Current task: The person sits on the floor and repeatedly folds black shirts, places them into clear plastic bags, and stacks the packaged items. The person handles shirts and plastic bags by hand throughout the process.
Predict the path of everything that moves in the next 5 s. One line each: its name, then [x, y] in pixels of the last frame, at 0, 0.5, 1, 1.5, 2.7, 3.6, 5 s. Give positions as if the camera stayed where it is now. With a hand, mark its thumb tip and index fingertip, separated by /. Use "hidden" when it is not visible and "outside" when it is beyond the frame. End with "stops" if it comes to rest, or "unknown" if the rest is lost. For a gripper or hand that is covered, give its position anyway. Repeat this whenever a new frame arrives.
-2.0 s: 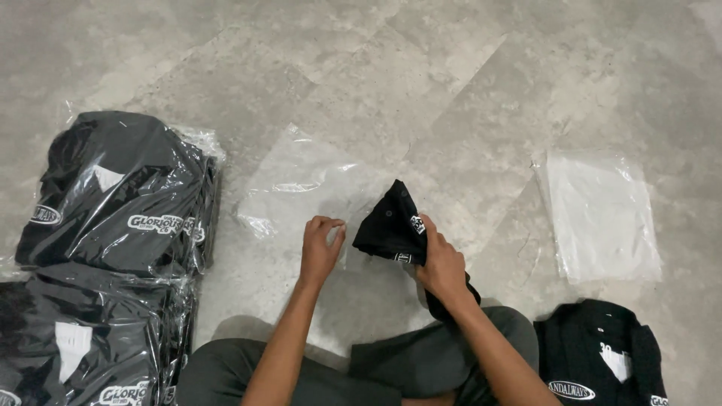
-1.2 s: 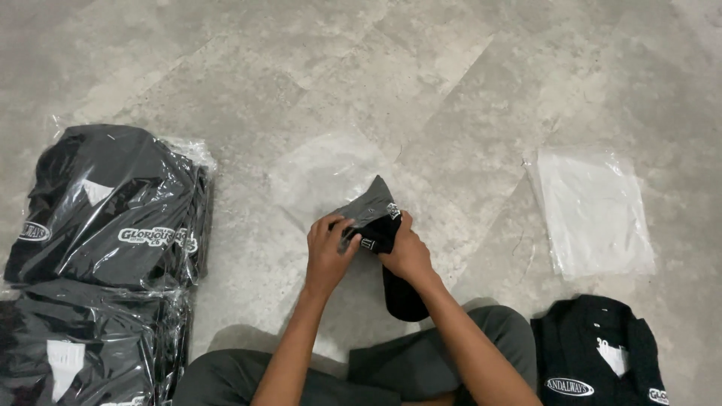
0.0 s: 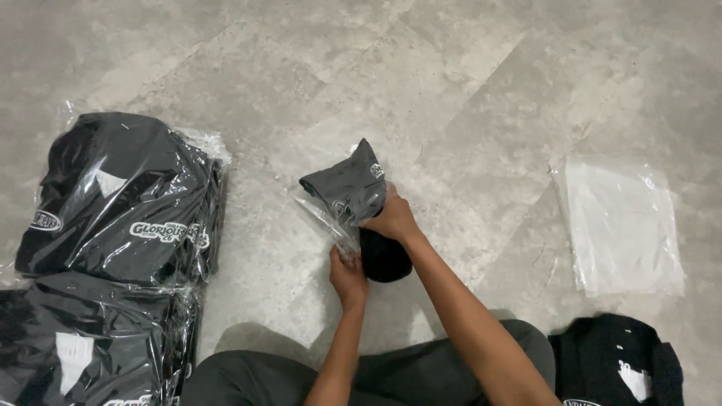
folded black shirt: [359, 205] [338, 185] [331, 174] [332, 179] [346, 192] stops
clear plastic bag: [342, 192] [332, 177] [337, 176] [335, 185] [352, 204] [348, 200] [347, 197]
left hand: [351, 251]/[346, 247] [353, 260]/[337, 245] [357, 259]/[340, 243] [354, 266]/[348, 262] [304, 300]/[293, 282] [314, 281]/[320, 271] [310, 256]/[291, 263]
right hand: [356, 221]/[382, 182] [335, 190]/[353, 157] [341, 175]/[364, 137] [315, 237]/[331, 176] [433, 275]/[428, 258] [417, 255]/[421, 255] [407, 234]/[417, 230]

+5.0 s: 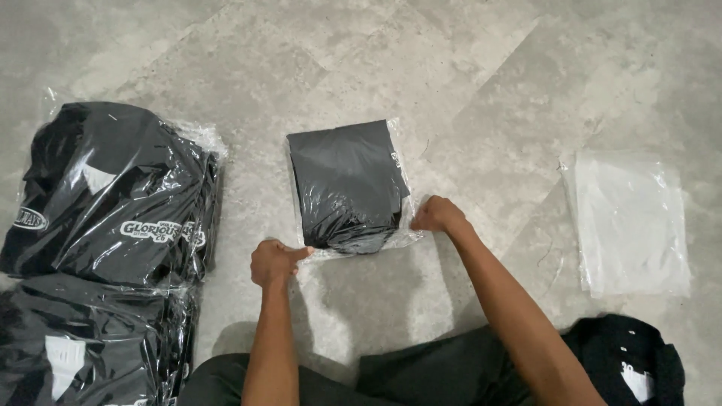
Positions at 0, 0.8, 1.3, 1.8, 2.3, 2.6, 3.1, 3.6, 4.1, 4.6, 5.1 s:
folded black shirt: [346, 186] [348, 177] [344, 182] [342, 177] [341, 186] [340, 192] [366, 201] [420, 228] [395, 247] [377, 260] [370, 234]
clear plastic bag: [349, 189] [348, 178] [344, 184] [342, 179] [344, 190] [343, 196] [366, 206] [420, 232] [390, 244] [378, 256] [371, 232]
left hand: [310, 251]/[291, 259] [357, 243]/[349, 204] [357, 249]/[356, 212] [357, 248]/[354, 212] [359, 256]/[362, 264] [354, 258]/[358, 248] [315, 258]/[325, 238] [369, 273]/[373, 259] [342, 254]/[347, 253] [341, 224]/[325, 221] [348, 226]/[316, 207]
right hand: [410, 229]/[420, 224] [366, 241]/[358, 206] [365, 245]/[353, 209] [364, 240]/[355, 205] [390, 189]/[407, 180] [387, 172]/[403, 183] [415, 220]/[413, 223] [494, 239]/[469, 238] [447, 224]/[448, 224] [426, 242]/[427, 264] [420, 257]/[420, 278]

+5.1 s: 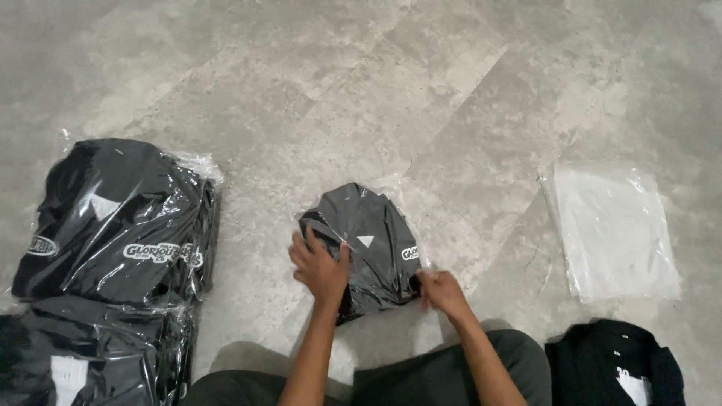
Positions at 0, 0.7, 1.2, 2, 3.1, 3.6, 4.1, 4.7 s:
folded black shirt: [363, 253] [372, 293] [316, 311] outside outside outside [158, 396] outside
clear plastic bag: [364, 250] [373, 290] [317, 308] outside outside outside [158, 396] outside
left hand: [342, 246]/[311, 230] [339, 284]/[317, 277] [281, 290]/[251, 276] outside outside outside/[62, 396] [87, 355]/[75, 340] [37, 388]/[6, 380]
right hand: [414, 273]/[415, 294] [391, 291]/[413, 271] [338, 316]/[347, 287] outside outside [235, 392]/[221, 359] [214, 337]/[222, 332] [167, 355]/[228, 316]

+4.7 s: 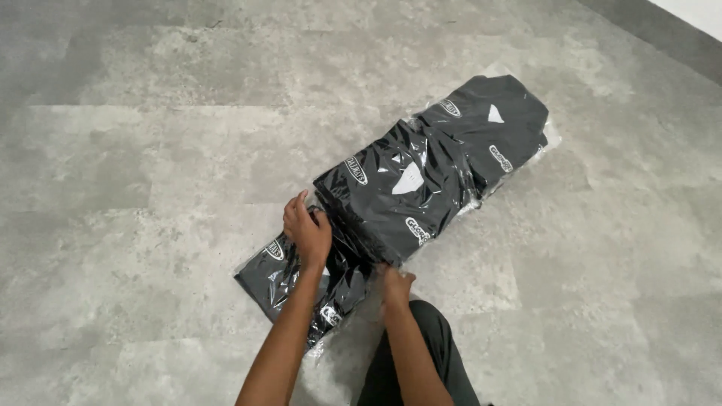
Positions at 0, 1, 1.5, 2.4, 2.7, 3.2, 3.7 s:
left hand: [316, 214]/[308, 195] outside outside outside outside outside outside
right hand: [381, 265]/[415, 276] outside outside outside outside outside outside

